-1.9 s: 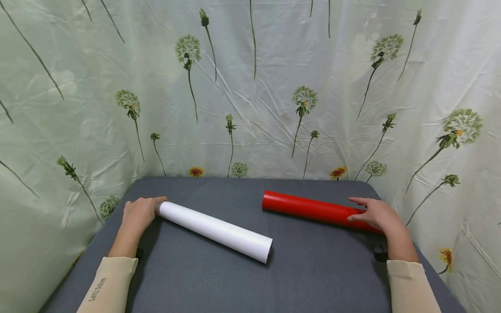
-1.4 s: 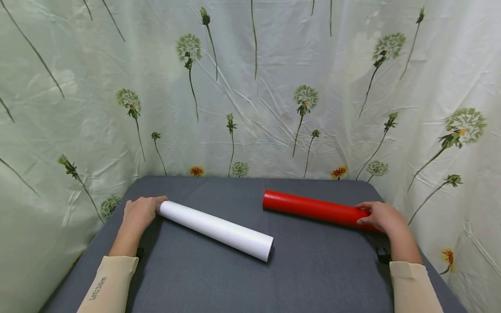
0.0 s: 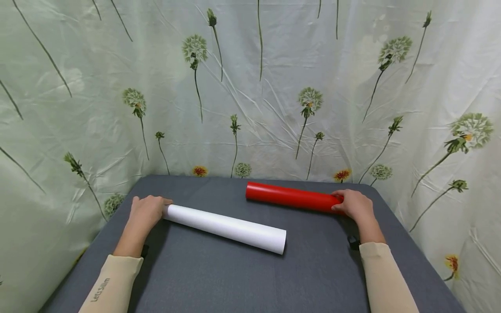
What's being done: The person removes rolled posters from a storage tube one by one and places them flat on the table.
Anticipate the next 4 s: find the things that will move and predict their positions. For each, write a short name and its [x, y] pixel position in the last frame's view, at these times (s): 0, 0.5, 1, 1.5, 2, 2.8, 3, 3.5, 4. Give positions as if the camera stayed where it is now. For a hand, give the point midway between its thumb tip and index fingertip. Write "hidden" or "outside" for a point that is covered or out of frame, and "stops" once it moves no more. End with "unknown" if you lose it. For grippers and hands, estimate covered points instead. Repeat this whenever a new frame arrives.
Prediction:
racing poster with white back: [222, 226] [232, 222] [240, 220] [249, 219] [256, 219] stops
red poster tube: [305, 200] [291, 193] [281, 190] [272, 189] stops
left hand: [163, 209] [171, 213] [177, 216] [187, 218] [194, 218] [197, 219] [197, 219] [203, 214] [233, 219]
right hand: [331, 203] [317, 195] [306, 191] [297, 190] [294, 190] [288, 195] [282, 210] [279, 222] [280, 222]

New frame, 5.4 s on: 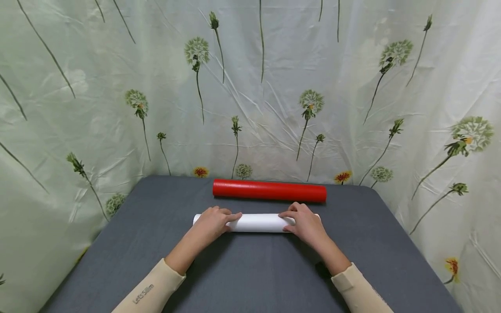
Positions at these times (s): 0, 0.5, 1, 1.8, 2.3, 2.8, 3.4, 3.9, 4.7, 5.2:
racing poster with white back: [257, 223] [257, 225] [258, 229] [262, 235] [265, 237] stops
red poster tube: [269, 190] [269, 190] [269, 190] [269, 190] [270, 184] [270, 180] stops
left hand: [233, 224] [233, 229] [234, 236] [248, 248] [259, 253] [264, 254] [266, 253] [268, 246] stops
right hand: [280, 225] [280, 224] [281, 222] [276, 220] [275, 219] [274, 219] [270, 218] [265, 216] [273, 228] [273, 230]

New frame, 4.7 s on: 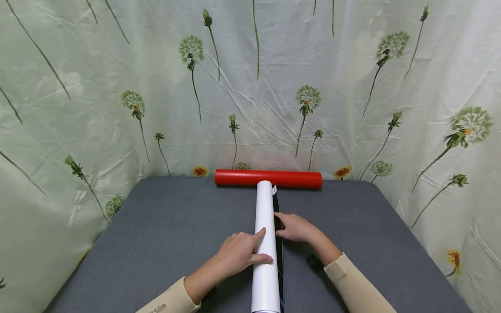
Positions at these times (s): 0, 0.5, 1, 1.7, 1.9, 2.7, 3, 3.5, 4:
left hand: [269, 247] [270, 244] [278, 247] [279, 252] [275, 253] [273, 254] [273, 257] [268, 255] [267, 255]
right hand: [272, 225] [272, 227] [272, 229] [276, 229] [277, 228] [280, 229] [281, 228] stops

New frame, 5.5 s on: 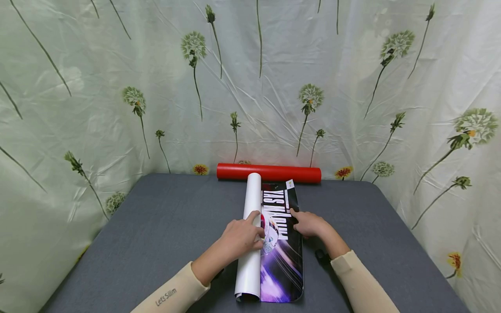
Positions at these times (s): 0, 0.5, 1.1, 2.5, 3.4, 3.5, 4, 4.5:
left hand: [259, 242] [259, 241] [255, 240] [250, 237] [244, 237] stops
right hand: [290, 219] [291, 217] [292, 217] [298, 216] [299, 215] [299, 215] [301, 213] [303, 213]

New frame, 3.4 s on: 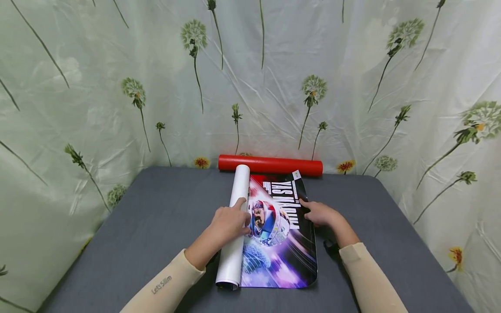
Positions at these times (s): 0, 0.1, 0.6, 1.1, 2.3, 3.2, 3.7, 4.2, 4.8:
right hand: [300, 209] [301, 209] [302, 208] [304, 207] [307, 208] [310, 208] stops

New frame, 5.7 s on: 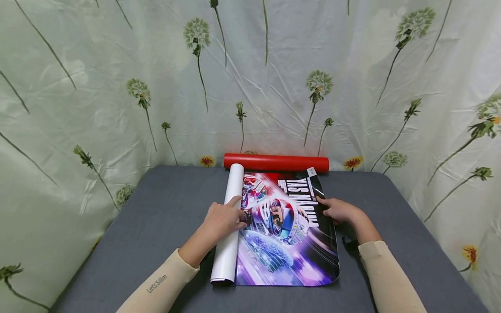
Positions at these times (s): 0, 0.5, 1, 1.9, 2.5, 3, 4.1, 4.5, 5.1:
left hand: [241, 226] [239, 225] [239, 225] [237, 222] [237, 221] [237, 220] [235, 220] stops
right hand: [319, 206] [320, 206] [321, 206] [323, 207] [325, 207] [326, 206] [330, 206] stops

